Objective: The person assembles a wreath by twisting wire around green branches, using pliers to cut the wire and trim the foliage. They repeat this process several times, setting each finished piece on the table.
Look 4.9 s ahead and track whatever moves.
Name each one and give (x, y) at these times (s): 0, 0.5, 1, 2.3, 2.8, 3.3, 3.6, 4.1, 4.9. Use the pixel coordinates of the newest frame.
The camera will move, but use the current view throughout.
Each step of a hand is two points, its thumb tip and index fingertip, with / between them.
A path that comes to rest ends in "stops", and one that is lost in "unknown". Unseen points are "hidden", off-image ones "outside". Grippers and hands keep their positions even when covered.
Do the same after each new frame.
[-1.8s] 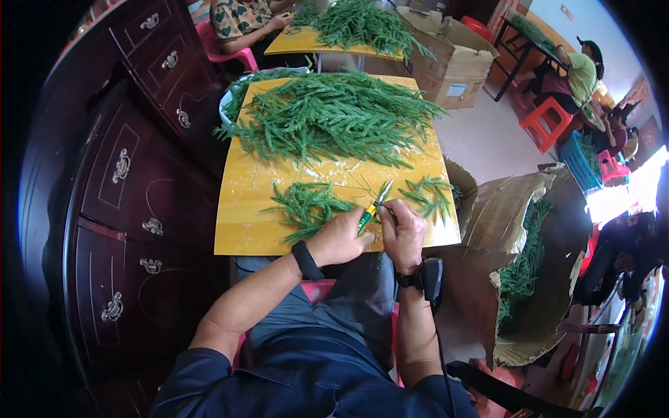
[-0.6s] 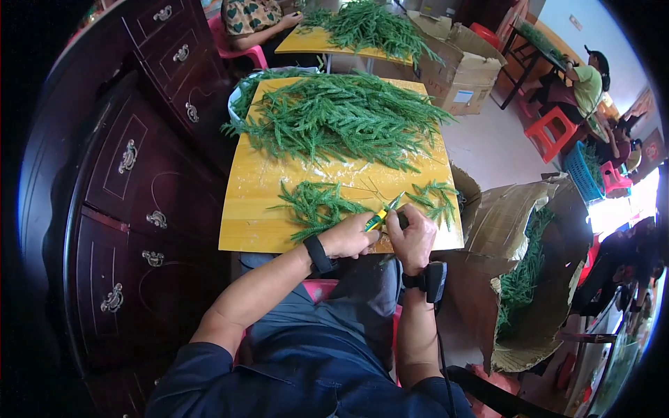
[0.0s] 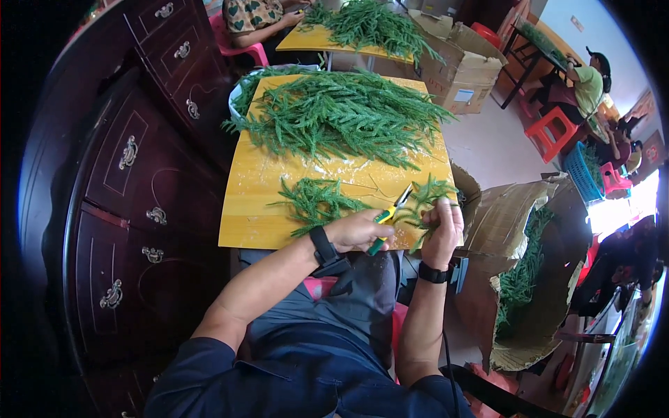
pliers with yellow and green handles: (390, 214) (384, 212) (388, 211) (235, 197) (294, 220) (308, 225) (331, 228) (352, 226) (360, 225)
small green wreath: (420, 215) (435, 207) (435, 206) (329, 211) (329, 211) (329, 211) hidden hidden hidden
small green wreath: (434, 193) (434, 193) (434, 193) (434, 193) (429, 200) (426, 203) (416, 199) (380, 215) (388, 216)
left hand: (392, 226)/(393, 226) (380, 231)/(388, 221) (380, 228)/(393, 218) (226, 221)/(255, 188) (281, 249)/(306, 220) (296, 254)/(321, 225) (317, 258)/(340, 230) (341, 251)/(350, 224) (352, 249)/(361, 223)
right hand: (441, 201)/(436, 208) (463, 201)/(457, 197) (467, 204)/(456, 199) (374, 172)/(378, 162) (429, 186)/(430, 180) (431, 192)/(436, 187) (427, 192)/(431, 187) (396, 203)/(394, 202) (408, 202)/(403, 196)

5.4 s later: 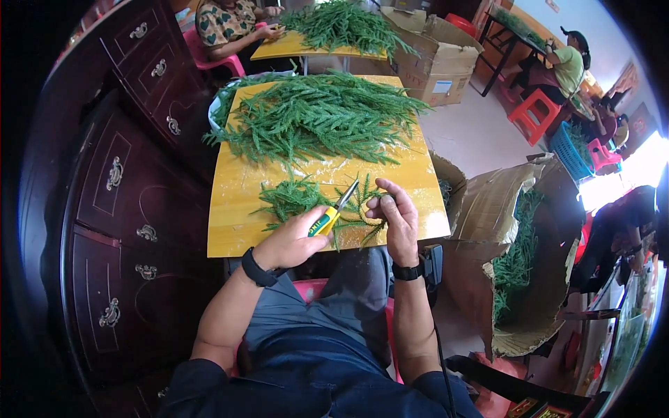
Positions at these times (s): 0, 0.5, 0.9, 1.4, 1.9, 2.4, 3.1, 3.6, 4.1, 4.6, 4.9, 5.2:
pliers with yellow and green handles: (332, 212) (336, 216) (342, 221) (334, 229) (340, 220) (337, 215) (346, 216) (343, 204) (358, 209) (357, 204) (364, 208) (372, 208)
small green wreath: (369, 209) (367, 209) (371, 213) (378, 213) (370, 211) (357, 201) (354, 202) (359, 199) (364, 198) (367, 194) (370, 194) (375, 194)
left hand: (328, 240)/(333, 216) (321, 240)/(331, 212) (326, 244)/(341, 213) (325, 254)/(334, 227) (334, 244)/(337, 220) (330, 237)/(330, 211) (328, 239)/(340, 205) (330, 227)/(340, 195) (339, 234)/(349, 203) (339, 228)/(350, 199) (347, 232)/(355, 205) (356, 235)/(362, 208)
right hand: (387, 197)/(379, 182) (386, 197)/(377, 185) (386, 199)/(381, 195) (381, 204)/(388, 195) (369, 208)/(376, 200) (366, 207)/(366, 210) (361, 210)/(364, 213) (367, 207)/(368, 211) (370, 207)/(373, 213) (373, 204)/(375, 210) (376, 205)/(378, 213) (383, 203)/(384, 211)

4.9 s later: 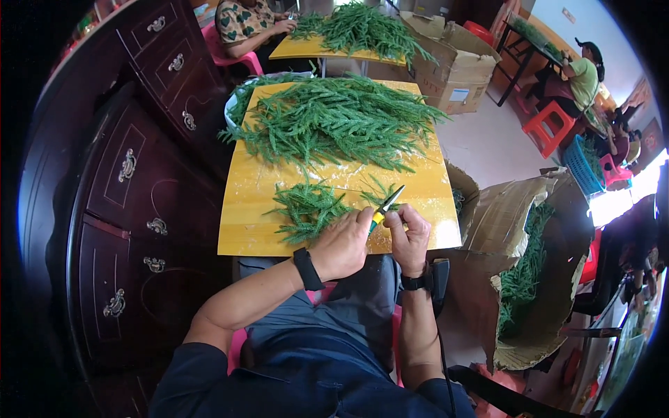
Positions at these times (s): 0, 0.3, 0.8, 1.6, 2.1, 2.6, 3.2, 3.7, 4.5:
pliers with yellow and green handles: (378, 215) (386, 215) (393, 214) (393, 216) (391, 215) (362, 197) (247, 208) (260, 199) (253, 202)
small green wreath: (386, 202) (391, 202) (399, 201) (402, 206) (425, 206) (447, 207) (357, 227) (345, 224) (397, 216)
left hand: (360, 239)/(370, 211) (369, 241)/(377, 215) (385, 239)/(386, 218) (389, 235)/(387, 222) (396, 232)/(397, 223) (358, 218)/(369, 202) (253, 221)/(240, 204) (274, 204)/(262, 182) (313, 185)/(316, 179)
right hand: (391, 213)/(392, 221) (397, 211)/(398, 220) (404, 210)/(405, 217) (405, 210)/(407, 218) (434, 203)/(428, 211) (475, 211)/(467, 215) (367, 221)/(368, 213) (354, 222)/(358, 209) (396, 204)/(397, 191)

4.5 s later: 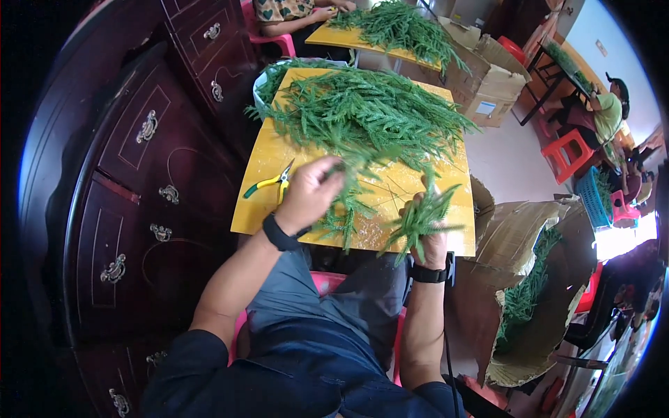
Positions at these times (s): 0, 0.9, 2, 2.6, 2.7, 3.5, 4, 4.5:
bunch of small green wreaths: (341, 201) (405, 225) (416, 223) (392, 228) (395, 228) (410, 218) (399, 210) (356, 181)
left hand: (346, 175)/(349, 169) (345, 188)/(343, 175) (333, 183)/(340, 169) (392, 193)/(396, 180) (395, 196)/(398, 184) (384, 200)/(388, 192) (390, 203)/(384, 178) (349, 202)/(346, 165)
right hand: (424, 206)/(426, 193) (407, 215)/(397, 204) (427, 208)/(418, 199) (389, 231)/(388, 216) (392, 228)/(393, 214) (414, 209)/(425, 185) (398, 203)/(410, 177) (360, 189)/(372, 158)

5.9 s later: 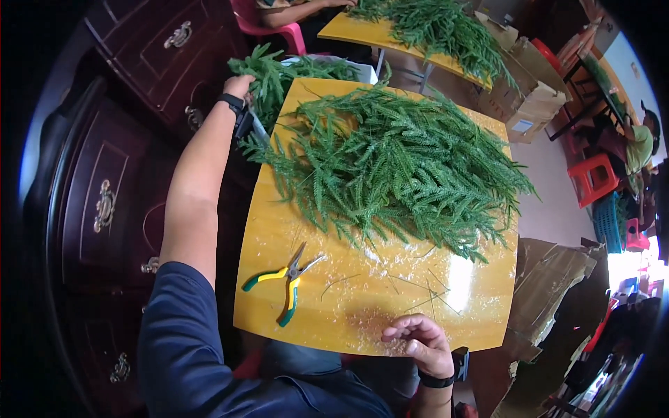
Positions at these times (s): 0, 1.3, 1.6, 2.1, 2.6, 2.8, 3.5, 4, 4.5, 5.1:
green branch with wire stem: hidden (278, 206) (277, 268) (297, 259) (299, 265) (305, 266) (337, 303) (335, 322) (313, 320) (349, 349)
left hand: (251, 77)/(250, 82) (216, 139)/(217, 104) (200, 191)/(202, 150) (255, 272)/(263, 252) (256, 292)/(263, 277) (254, 291)/(264, 277) (285, 329)/(296, 310) (297, 343)/(306, 323) (274, 336)/(284, 314) (322, 373)/(335, 353)
right hand: (407, 346)/(398, 326) (352, 312)/(373, 272) (374, 309)/(401, 265) (453, 286)/(483, 257) (444, 283)/(464, 253) (447, 281)/(469, 252) (473, 310)/(475, 291) (333, 316)/(343, 288) (359, 331)/(376, 292) (497, 282)/(516, 263)

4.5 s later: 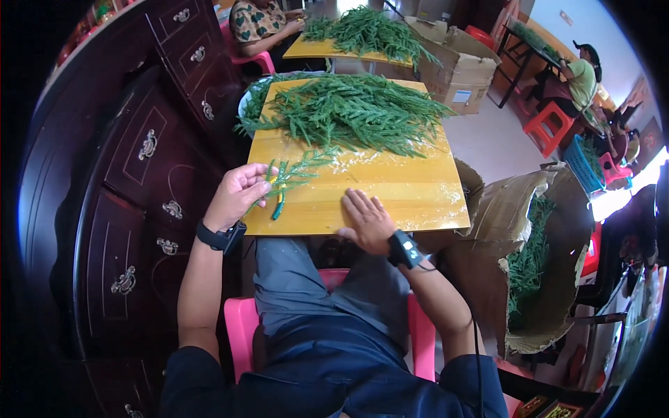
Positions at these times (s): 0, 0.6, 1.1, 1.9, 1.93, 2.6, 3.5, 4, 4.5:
green branch with wire stem: (296, 172) (322, 194) (365, 216) (381, 193) (381, 191) (366, 194) (369, 220) (361, 208) (363, 210)
left hand: (271, 184)/(278, 173) (305, 223)/(313, 204) (355, 248)/(363, 233) (332, 209)/(341, 193) (328, 205)/(338, 190) (316, 198)/(323, 191) (369, 205)/(374, 199) (356, 196)/(364, 189) (362, 203)/(371, 190)
right hand: (340, 230)/(349, 196) (442, 171)/(454, 157) (370, 197)/(356, 201) (402, 180)/(387, 176) (401, 180)/(385, 175) (395, 184)/(384, 182) (385, 206)/(374, 205) (373, 204)/(373, 194) (377, 200)/(376, 200)

